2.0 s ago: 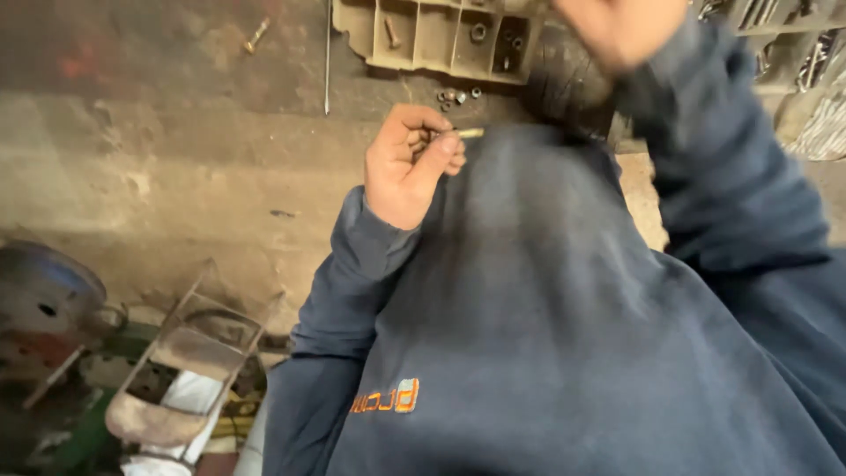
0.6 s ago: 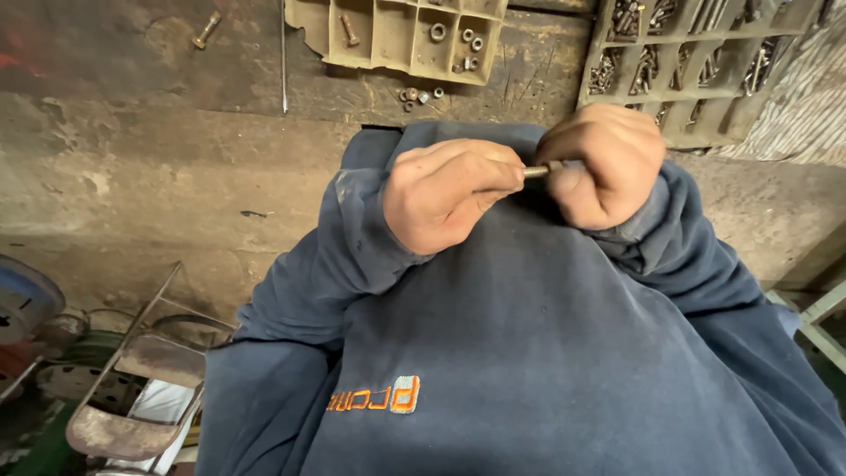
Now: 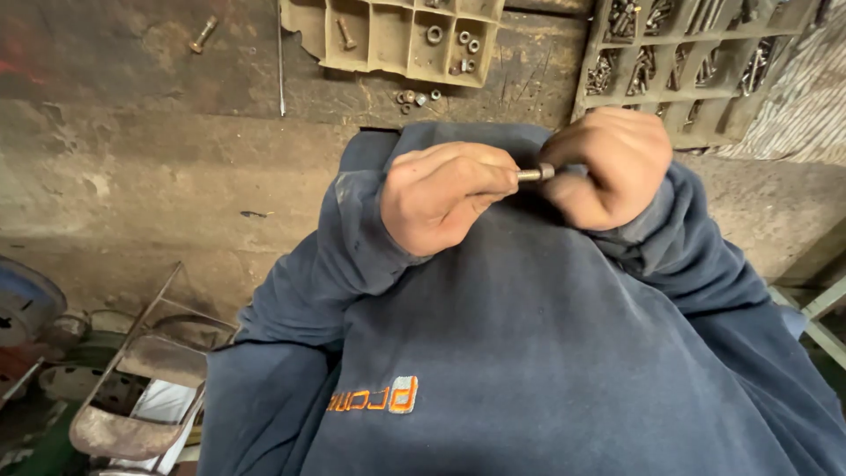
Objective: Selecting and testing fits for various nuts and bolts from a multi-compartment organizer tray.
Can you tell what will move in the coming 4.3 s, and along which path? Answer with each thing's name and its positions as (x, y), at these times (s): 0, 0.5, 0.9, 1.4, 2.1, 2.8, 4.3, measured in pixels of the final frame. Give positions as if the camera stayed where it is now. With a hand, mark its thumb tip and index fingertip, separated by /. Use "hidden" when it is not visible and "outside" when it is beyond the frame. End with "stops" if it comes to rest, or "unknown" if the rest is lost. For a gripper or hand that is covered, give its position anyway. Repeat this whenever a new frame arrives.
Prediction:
brass-tinted threaded bolt: (524, 176) (521, 185) (497, 191) (506, 192) (523, 204) (531, 187) (501, 177)
steel hex nut: (546, 172) (542, 186) (523, 206) (532, 192) (542, 206) (549, 180) (528, 173)
left hand: (501, 186)/(503, 177) (502, 191)/(502, 184) (493, 194)/(481, 171) (501, 201)/(480, 197) (522, 209)/(503, 200) (529, 189)/(500, 186) (489, 170)/(472, 179)
right hand: (554, 167)/(563, 155) (526, 193)/(542, 152) (507, 206)/(541, 184) (513, 201)/(532, 180) (523, 212)/(550, 176) (530, 191)/(538, 181) (530, 185)/(526, 159)

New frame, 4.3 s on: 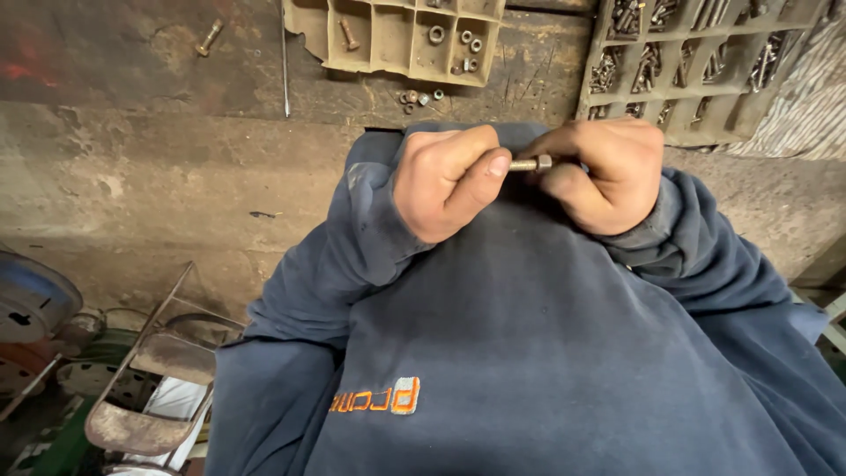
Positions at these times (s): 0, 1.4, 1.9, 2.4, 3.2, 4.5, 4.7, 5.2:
brass-tinted threaded bolt: (518, 165) (527, 166) (527, 170) (535, 183) (541, 198) (527, 177) (521, 158) (502, 147)
steel hex nut: (545, 163) (559, 164) (553, 171) (558, 179) (564, 195) (548, 175) (545, 158) (547, 156)
left hand: (507, 157)/(487, 168) (515, 165)/(502, 167) (517, 164)/(497, 168) (528, 188)/(499, 182) (541, 201)/(512, 193) (520, 170)/(494, 175) (511, 140)/(503, 160) (488, 123)/(474, 170)
right hand: (546, 175)/(543, 147) (543, 164)/(574, 140) (520, 176)/(562, 146) (538, 191)/(556, 166) (541, 208)/(557, 179) (544, 171)/(546, 156) (531, 158)/(544, 135) (533, 140)/(519, 138)

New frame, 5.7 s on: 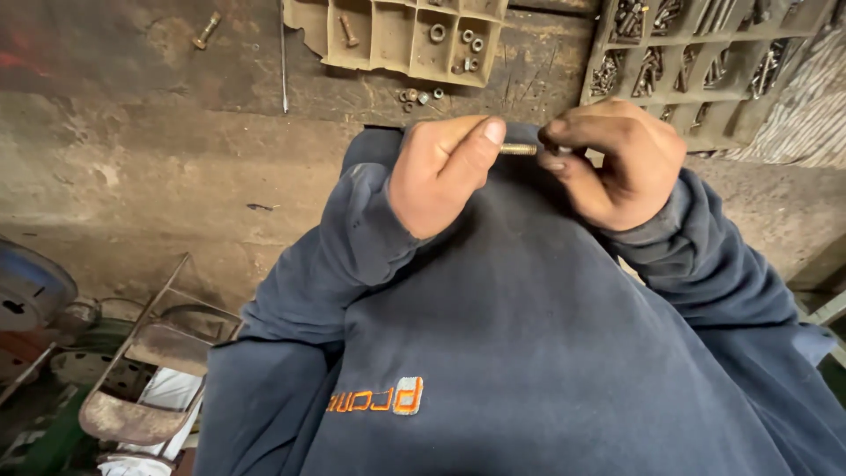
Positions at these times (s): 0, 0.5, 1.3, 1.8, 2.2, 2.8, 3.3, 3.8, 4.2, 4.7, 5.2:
brass-tinted threaded bolt: (512, 149) (514, 151) (526, 163) (537, 176) (543, 175) (543, 176) (541, 189) (498, 204) (530, 194) (522, 152) (514, 163)
steel hex nut: (558, 149) (548, 155) (548, 163) (555, 172) (561, 175) (558, 176) (533, 199) (510, 222) (548, 198) (539, 180) (531, 165)
left hand: (496, 128)/(510, 155) (492, 128)/(499, 165) (517, 157)/(493, 165) (531, 177)/(496, 177) (535, 178)/(499, 177) (538, 179)/(501, 177) (547, 189)/(518, 184) (500, 175)/(468, 204) (533, 189)/(503, 190) (539, 149)/(509, 133) (509, 143)/(487, 155)
right hand: (548, 152)/(565, 130) (544, 161)/(568, 135) (534, 161)/(545, 138) (556, 176)/(570, 172) (571, 166)/(564, 167) (576, 170)/(561, 165) (550, 170)/(560, 196) (520, 233)/(551, 176) (535, 205)/(558, 178) (540, 136)/(542, 173) (512, 174)/(538, 159)

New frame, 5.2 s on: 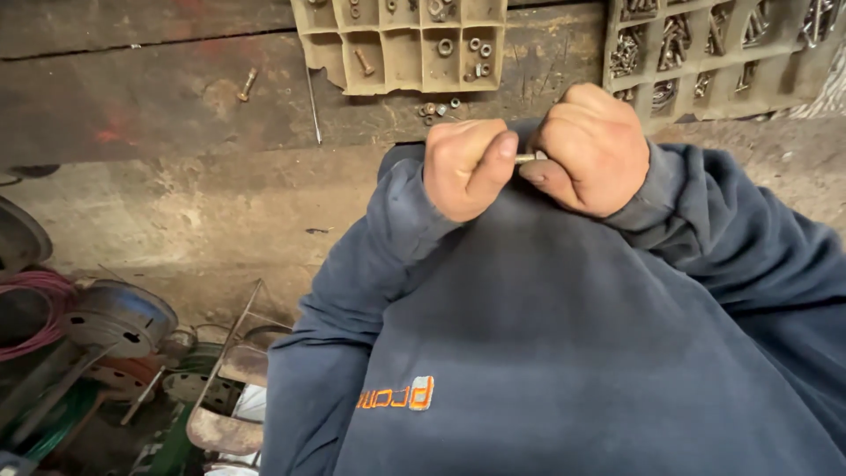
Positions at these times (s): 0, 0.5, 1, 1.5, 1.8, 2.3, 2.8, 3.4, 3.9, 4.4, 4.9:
brass-tinted threaded bolt: (522, 157) (503, 139) (491, 131) (486, 131) (485, 131) (483, 128) (481, 132) (501, 133) (572, 363) (560, 235) (573, 197)
steel hex nut: (541, 156) (524, 139) (514, 132) (509, 132) (509, 132) (501, 130) (539, 121) (583, 110) (577, 82) (591, 175) (597, 195)
left hand: (513, 138)/(495, 153) (485, 106)/(503, 139) (473, 97)/(480, 139) (467, 94)/(475, 139) (466, 96)/(474, 141) (465, 92)/(484, 131) (468, 96)/(491, 132) (483, 101)/(482, 143) (540, 353)/(515, 323) (565, 255)/(551, 220) (571, 214)/(540, 184)
right hand: (522, 168)/(549, 149) (523, 167)/(551, 124) (502, 164)/(522, 118) (493, 181)/(527, 116) (489, 169)/(529, 125) (502, 149)/(509, 100) (528, 138)/(498, 121) (568, 126)/(582, 108) (583, 88)/(586, 64) (610, 175)/(618, 159) (595, 181)/(615, 176)

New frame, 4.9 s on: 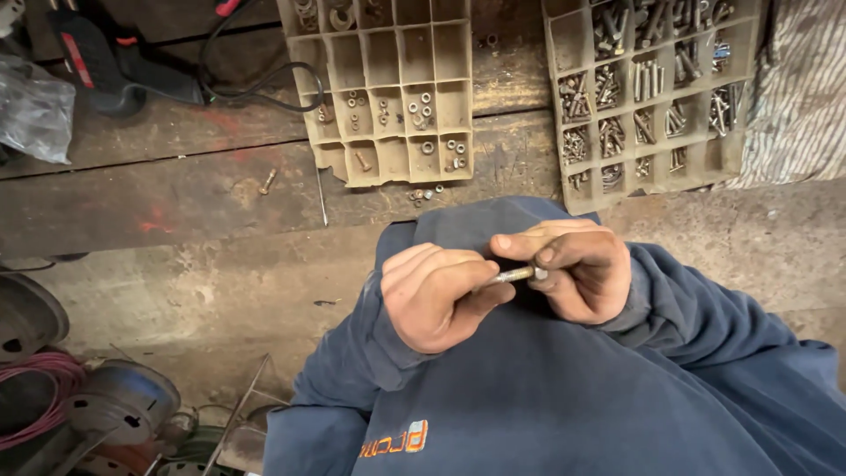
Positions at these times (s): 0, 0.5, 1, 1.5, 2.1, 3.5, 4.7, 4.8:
brass-tinted threaded bolt: (513, 275) (506, 281) (503, 270) (501, 266) (496, 270) (496, 266) (504, 265) (508, 266)
steel hex nut: (541, 272) (539, 279) (546, 266) (541, 265) (544, 271) (536, 264) (525, 263) (532, 263)
left hand: (515, 289)/(485, 267) (510, 290)/(485, 274) (503, 282)/(481, 268) (502, 277)/(483, 266) stops
right hand: (539, 261)/(550, 257) (536, 258)/(554, 262) (536, 258)/(538, 240) (513, 263)/(535, 233) (527, 232)/(540, 234) (514, 251)/(520, 237) (494, 274)/(518, 241) (514, 269)/(528, 247)

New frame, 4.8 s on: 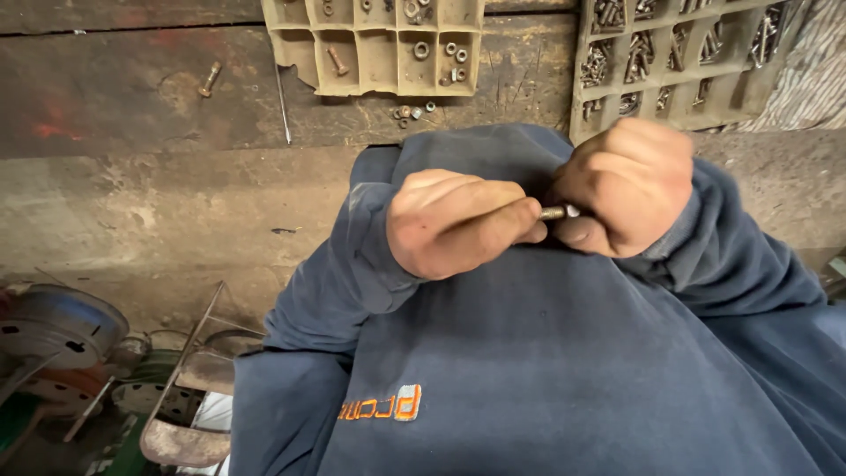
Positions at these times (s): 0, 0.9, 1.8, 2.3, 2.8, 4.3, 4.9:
brass-tinted threaded bolt: (549, 213) (544, 226) (534, 201) (512, 208) (511, 185) (520, 181) (522, 197)
steel hex nut: (572, 210) (573, 225) (543, 221) (526, 218) (515, 184) (503, 184) hidden
left hand: (526, 227)/(534, 206) (541, 234)/(517, 221) (534, 200)/(496, 184) (501, 193)/(511, 188) (502, 173)/(492, 160) (523, 206)/(508, 174) (505, 180)/(497, 193)
right hand: (552, 216)/(565, 190) (546, 232)/(576, 193) (557, 165)/(576, 220) (514, 209)/(532, 188) (511, 194)/(540, 175) (536, 162)/(555, 174) (512, 198)/(542, 179)

